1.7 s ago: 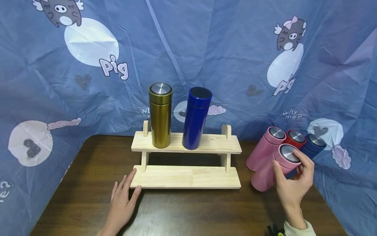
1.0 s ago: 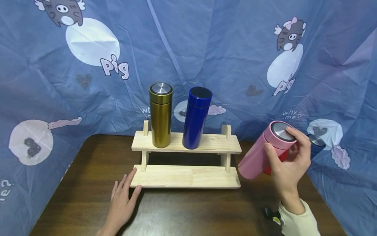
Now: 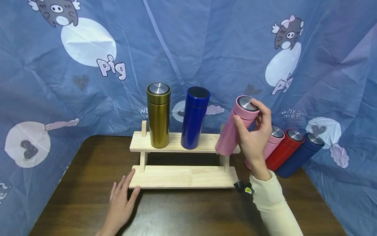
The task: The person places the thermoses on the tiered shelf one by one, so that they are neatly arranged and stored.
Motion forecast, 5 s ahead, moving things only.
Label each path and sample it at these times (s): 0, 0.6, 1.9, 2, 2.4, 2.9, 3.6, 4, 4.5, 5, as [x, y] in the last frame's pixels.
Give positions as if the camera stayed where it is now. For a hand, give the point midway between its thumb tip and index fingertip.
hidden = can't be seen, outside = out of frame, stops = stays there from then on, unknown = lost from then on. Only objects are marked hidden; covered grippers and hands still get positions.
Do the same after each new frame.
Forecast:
pink thermos: [236, 127] [228, 122] [226, 119] stops
right hand: [239, 108] [231, 104] [228, 101] [228, 100] [232, 101] [245, 107] [267, 124] [282, 132] [299, 136] [305, 139]

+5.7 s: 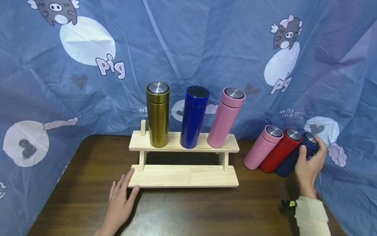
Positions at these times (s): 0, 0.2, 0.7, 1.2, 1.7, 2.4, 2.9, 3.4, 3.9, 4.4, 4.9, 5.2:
navy thermos with silver top: [297, 155] [297, 155] [298, 157] [303, 160] [295, 158] [257, 157] [229, 157] [206, 157] [186, 157] [172, 156] [161, 157] [160, 157]
right hand: [302, 141] [302, 141] [306, 145] [314, 148] [306, 146] [267, 142] [236, 141] [213, 142] [190, 141] [174, 140] [163, 142] [161, 144]

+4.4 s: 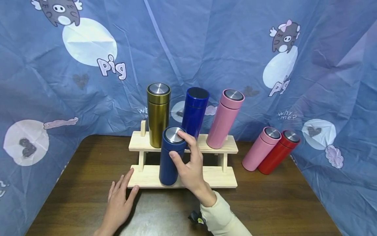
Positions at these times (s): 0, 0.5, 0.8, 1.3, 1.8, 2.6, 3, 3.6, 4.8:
navy thermos with silver top: [172, 157] [161, 157] [160, 158] stops
right hand: [174, 140] [163, 143] [161, 145] [158, 142] [159, 142] [199, 141] [225, 142] [260, 139] [281, 138]

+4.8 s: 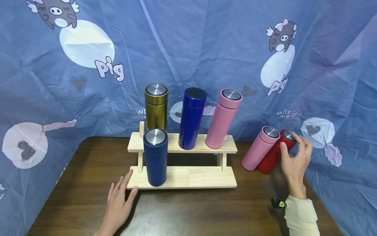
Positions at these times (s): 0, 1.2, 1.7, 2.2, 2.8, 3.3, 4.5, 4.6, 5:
red thermos: [276, 152] [278, 155] [278, 158] [267, 158] [244, 160] [225, 160] [196, 161] [195, 161] [193, 160]
right hand: [280, 137] [280, 142] [281, 143] [274, 144] [249, 145] [228, 147] [198, 148] [197, 148] [194, 147]

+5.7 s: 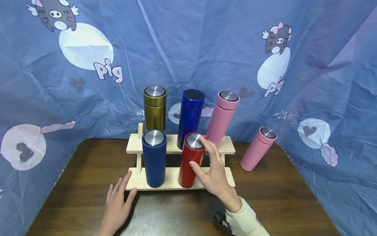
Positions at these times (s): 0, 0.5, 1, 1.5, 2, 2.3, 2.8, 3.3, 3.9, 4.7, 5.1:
pink thermos: [257, 149] [257, 149] [257, 149] [257, 149] [257, 149] [257, 149] [256, 149] [256, 149] [257, 150] [252, 147] [242, 151]
right hand: [193, 148] [208, 146] [229, 141] [248, 136] [256, 134] [259, 134] [258, 137] [257, 139] [259, 139] [255, 138] [246, 142]

